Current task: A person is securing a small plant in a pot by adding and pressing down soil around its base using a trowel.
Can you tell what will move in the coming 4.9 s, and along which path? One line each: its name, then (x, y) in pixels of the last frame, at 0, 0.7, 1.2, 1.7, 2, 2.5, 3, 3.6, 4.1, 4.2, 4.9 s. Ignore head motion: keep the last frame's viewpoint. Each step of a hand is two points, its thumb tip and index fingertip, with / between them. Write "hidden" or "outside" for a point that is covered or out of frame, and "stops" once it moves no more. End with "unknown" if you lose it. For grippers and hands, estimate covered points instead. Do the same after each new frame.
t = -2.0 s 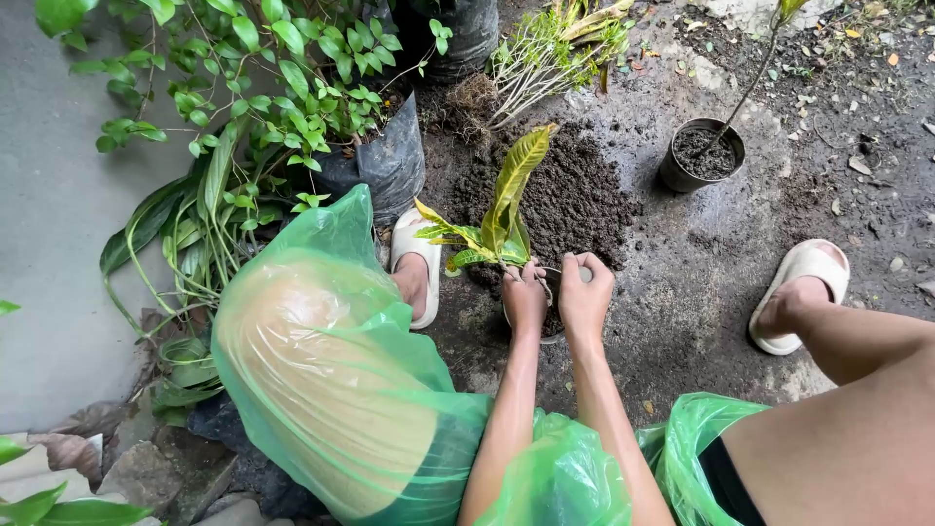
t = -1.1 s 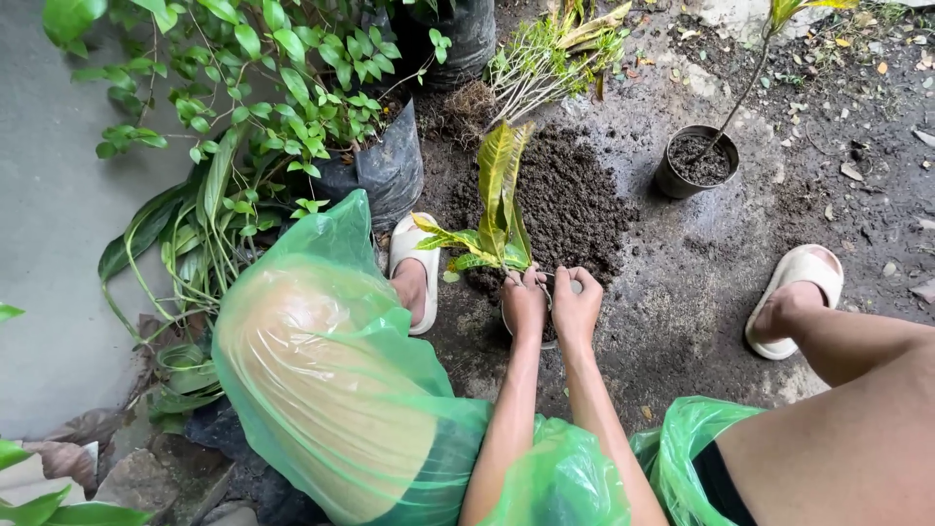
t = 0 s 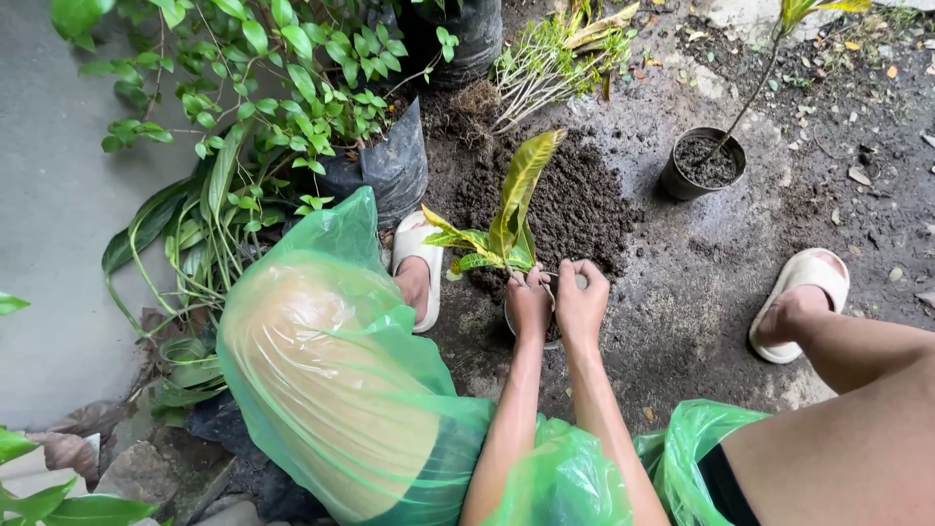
small plant with yellow-green leaves: (501, 243) (499, 242) (499, 239) (498, 242) (500, 243) (501, 237) (502, 239) (500, 240) (497, 238) (495, 239) (473, 234)
left hand: (534, 273)/(548, 283) (531, 273)/(543, 278) (533, 270)/(547, 281) (532, 272)/(543, 279) (533, 272)/(546, 284) (534, 269)/(547, 280) (535, 271)/(549, 282) (538, 267)/(543, 279) (531, 268)/(545, 274) (529, 267)/(543, 275) (520, 261)/(529, 265)
right hand: (567, 266)/(560, 283) (566, 266)/(561, 283) (565, 269)/(559, 284) (566, 266)/(561, 282) (567, 266)/(561, 283) (567, 264)/(559, 281) (565, 263)/(558, 281) (560, 270)/(591, 261) (550, 265)/(559, 278) (586, 254)/(567, 276) (617, 237)/(591, 259)

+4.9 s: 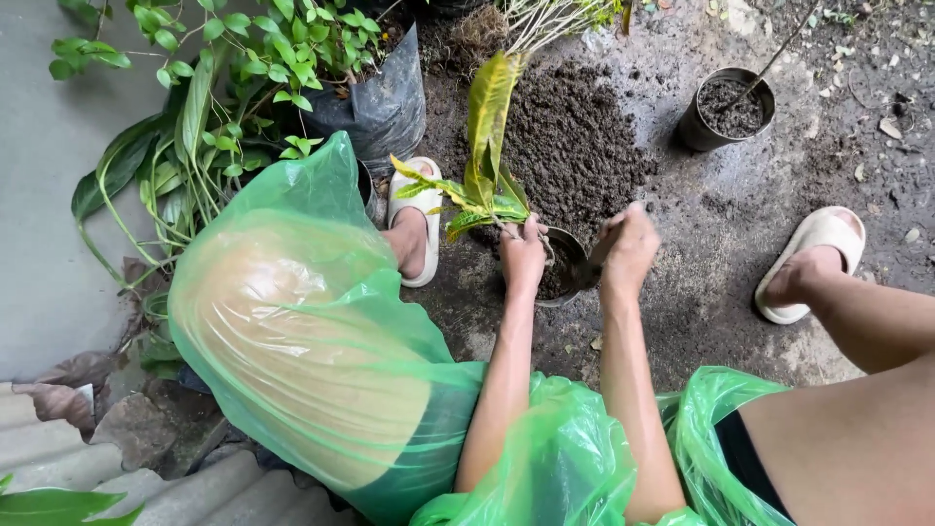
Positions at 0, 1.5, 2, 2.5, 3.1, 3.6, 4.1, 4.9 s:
small plant with yellow-green leaves: (481, 194) (489, 196) (490, 197) (495, 195) (483, 194) (466, 198) stops
small hand trowel: (589, 267) (581, 269) (579, 267) (579, 266) (582, 259) (589, 246) (590, 252) (587, 255)
right hand: (639, 203)/(608, 226) (632, 208)/(604, 228) (641, 207)/(609, 223) (636, 207)/(608, 225) (636, 217)/(606, 231) (646, 217)/(616, 230) (654, 219)/(620, 227) (666, 224)/(627, 228)

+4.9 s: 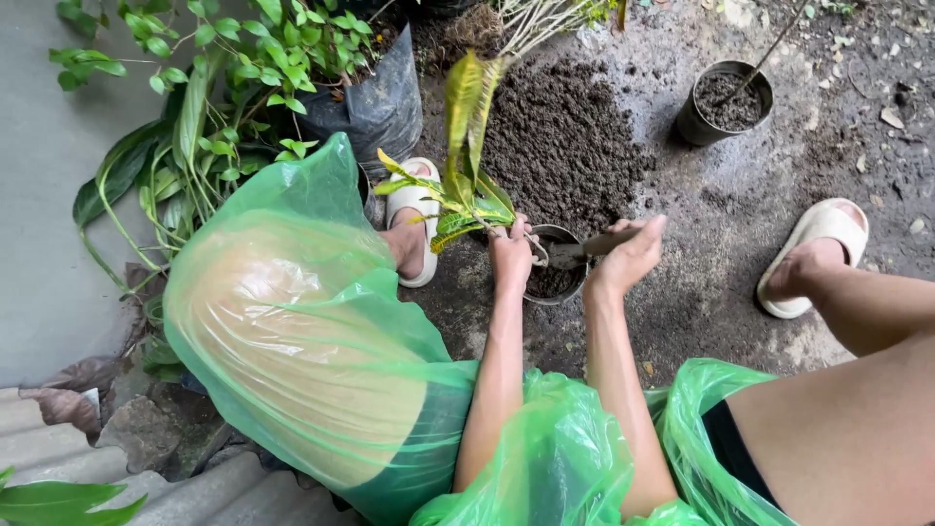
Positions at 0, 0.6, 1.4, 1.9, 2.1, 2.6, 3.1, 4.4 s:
small hand trowel: (587, 248) (584, 258) (588, 265) (582, 271) (584, 259) (579, 254) stops
right hand: (666, 216)/(627, 221) (636, 197)/(612, 217) (635, 189)/(614, 212) (627, 193)/(602, 218) (622, 196)/(599, 223) (611, 199)/(595, 216) (630, 196)/(608, 217) (599, 205)/(584, 225)

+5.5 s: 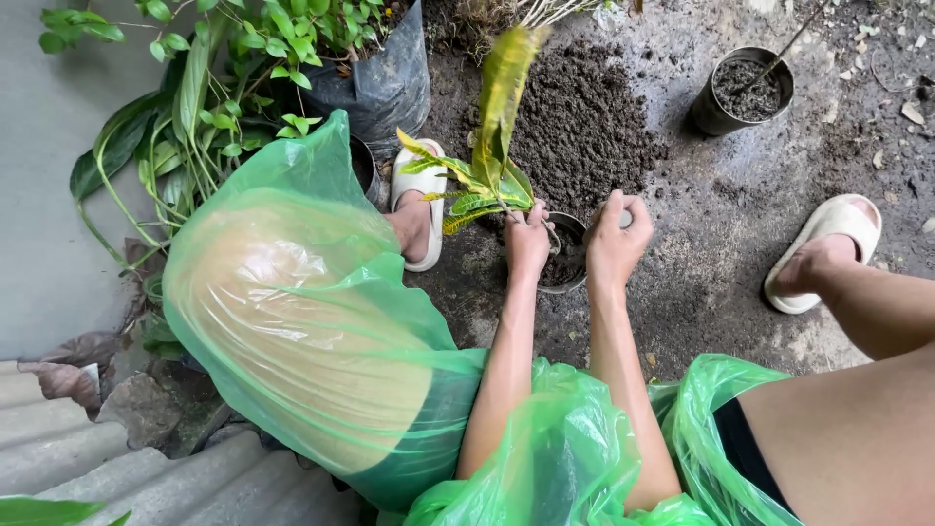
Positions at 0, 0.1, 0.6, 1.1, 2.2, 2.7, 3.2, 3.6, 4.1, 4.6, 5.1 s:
small plant with yellow-green leaves: (486, 178) (485, 182) (464, 182) (445, 179) (452, 184) (448, 182) (450, 181) (453, 180) (487, 176) (496, 172) (474, 179)
left hand: (536, 211)/(543, 215) (534, 211)/(540, 214) (523, 206)/(529, 208) (514, 208)/(521, 209) (514, 208)/(521, 210) (515, 208)/(522, 209) (516, 210)/(521, 210) (517, 211)/(523, 212) (543, 211)/(550, 215) (549, 215)/(558, 218) (531, 210)/(540, 213)
right hand: (619, 193)/(602, 214) (629, 188)/(609, 208) (632, 197)/(612, 218) (648, 192)/(631, 212) (657, 193)/(638, 211) (637, 197)/(616, 218) (662, 201)/(646, 211) (666, 198)/(653, 211) (630, 192)/(611, 215) (637, 188)/(617, 208) (645, 182)/(627, 203)

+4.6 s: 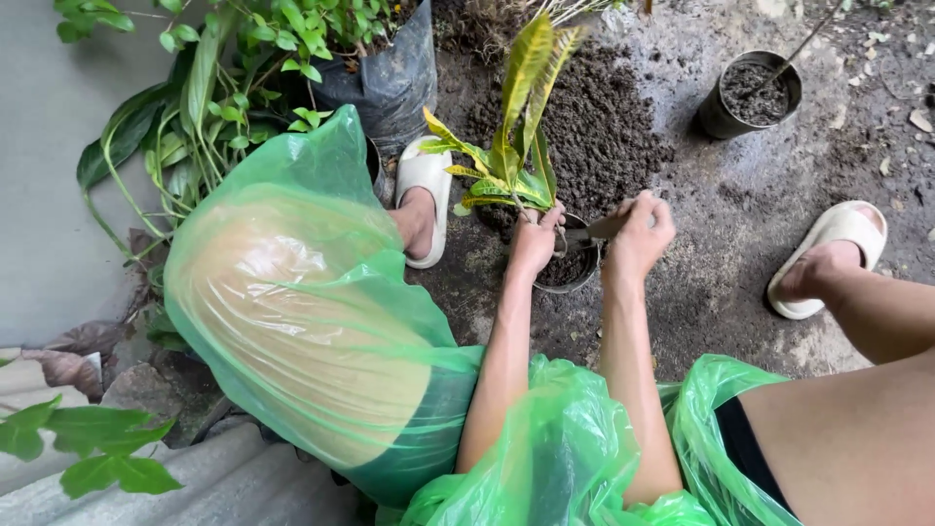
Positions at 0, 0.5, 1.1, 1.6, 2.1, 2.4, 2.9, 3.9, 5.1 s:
small plant with yellow-green leaves: (505, 168) (483, 174) (484, 175) (480, 174) (484, 178) (485, 176) (487, 174) (488, 176) (495, 176)
small hand trowel: (598, 231) (604, 230) (604, 249) (588, 250) (594, 256) (590, 256) stops
left hand: (557, 213)/(567, 216) (539, 207)/(548, 211) (541, 211)/(550, 215) (540, 210)/(550, 213) (540, 215)/(548, 216) stops
right hand: (649, 188)/(628, 207) (657, 182)/(638, 202) (642, 192)/(624, 221) (613, 200)/(597, 228) (618, 197)/(603, 229) (612, 194)/(600, 223) (602, 203)/(588, 227) (597, 205)/(585, 231) (602, 201)/(593, 232)

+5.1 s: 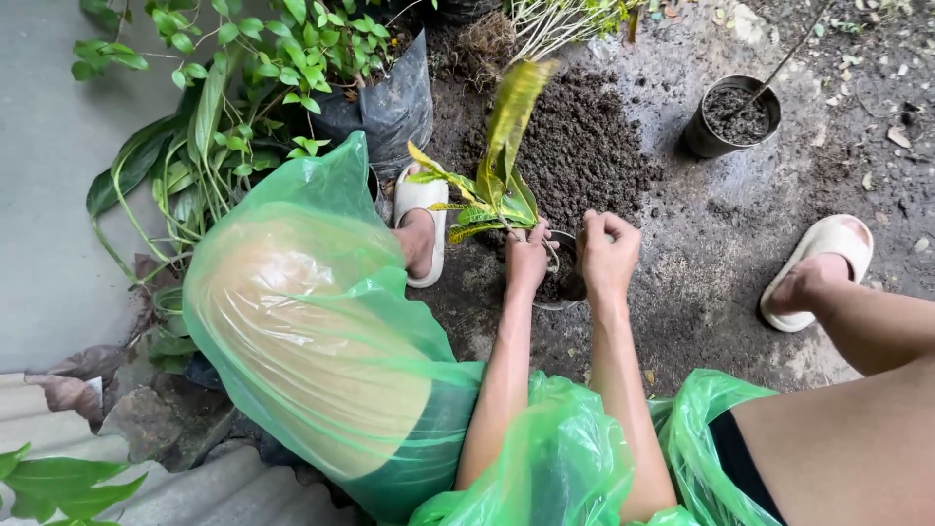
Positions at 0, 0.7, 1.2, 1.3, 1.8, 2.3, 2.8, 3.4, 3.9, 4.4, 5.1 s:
right hand: (591, 213)/(584, 243) (595, 215)/(584, 242) (594, 216)/(583, 240) (590, 221)/(581, 249) (594, 211)/(584, 239) (582, 222)/(574, 248) (584, 215)/(576, 245) (582, 219)/(574, 247) stops

